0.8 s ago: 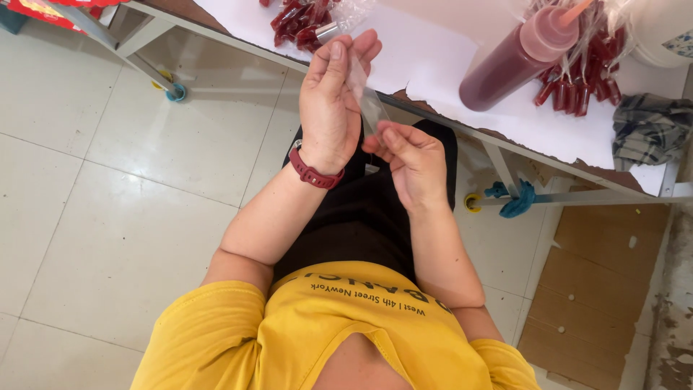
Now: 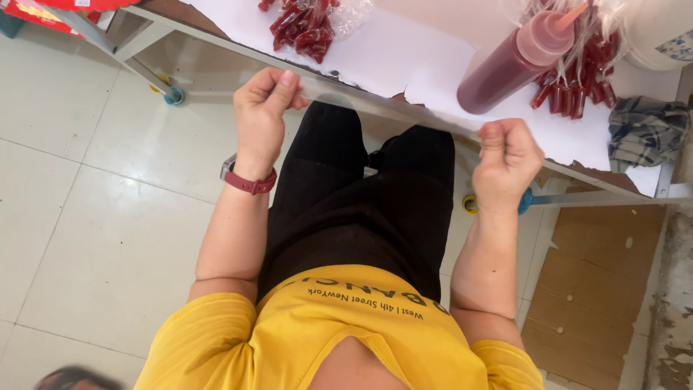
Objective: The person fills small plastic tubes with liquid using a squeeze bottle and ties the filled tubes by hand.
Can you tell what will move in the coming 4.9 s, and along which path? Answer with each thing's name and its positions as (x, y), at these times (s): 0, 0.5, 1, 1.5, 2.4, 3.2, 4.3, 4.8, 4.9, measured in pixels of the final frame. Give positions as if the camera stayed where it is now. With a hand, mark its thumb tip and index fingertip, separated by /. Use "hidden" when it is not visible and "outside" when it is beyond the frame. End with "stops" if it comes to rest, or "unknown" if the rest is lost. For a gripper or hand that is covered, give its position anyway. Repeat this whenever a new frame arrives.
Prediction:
clear plastic tube: (388, 107) (409, 141) (411, 139) (415, 131) hidden (416, 150) (390, 108) (388, 137) (390, 141)
squeeze bottle of red liquid: (515, 63) (515, 63) (515, 63) (515, 63) (515, 63) (515, 63) (513, 63) (548, 91) (552, 95)
left hand: (290, 75)/(299, 80) (405, 145)/(407, 139) (396, 139)/(396, 143) (402, 134)/(402, 134) (430, 135)/(438, 122) (408, 165)/(431, 113) (391, 111)/(395, 104) (393, 134)/(393, 126) (394, 138)/(394, 128)
right hand: (490, 120)/(485, 135) (411, 136)/(424, 137) (423, 131)/(429, 140) (436, 117)/(427, 114) (408, 124)/(431, 117) (416, 123)/(435, 115) (528, 82)/(508, 52) (571, 111)/(535, 76) (570, 117)/(517, 84)

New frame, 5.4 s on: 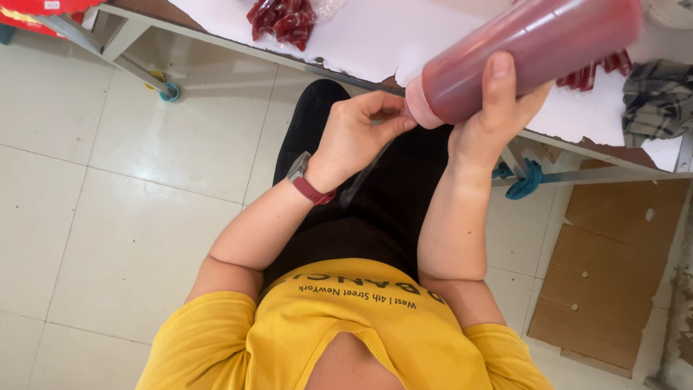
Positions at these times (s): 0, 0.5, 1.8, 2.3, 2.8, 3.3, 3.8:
clear plastic tube: (368, 169) (389, 166) (385, 166) (385, 157) (386, 148) stops
squeeze bottle of red liquid: (522, 54) (508, 49) (500, 50) (496, 51) (493, 48) stops
left hand: (412, 126)/(405, 108) (422, 141)/(423, 81) (417, 133)/(409, 75) (411, 139)/(401, 77) (405, 136)/(402, 79) (405, 131)/(414, 84) (409, 130)/(412, 83)
right hand: (506, 66)/(523, 28) (521, 49)/(525, 13) (509, 48)/(512, 17) (501, 52)/(504, 21) (496, 47)/(503, 18) (482, 47)/(502, 9) (487, 44)/outside

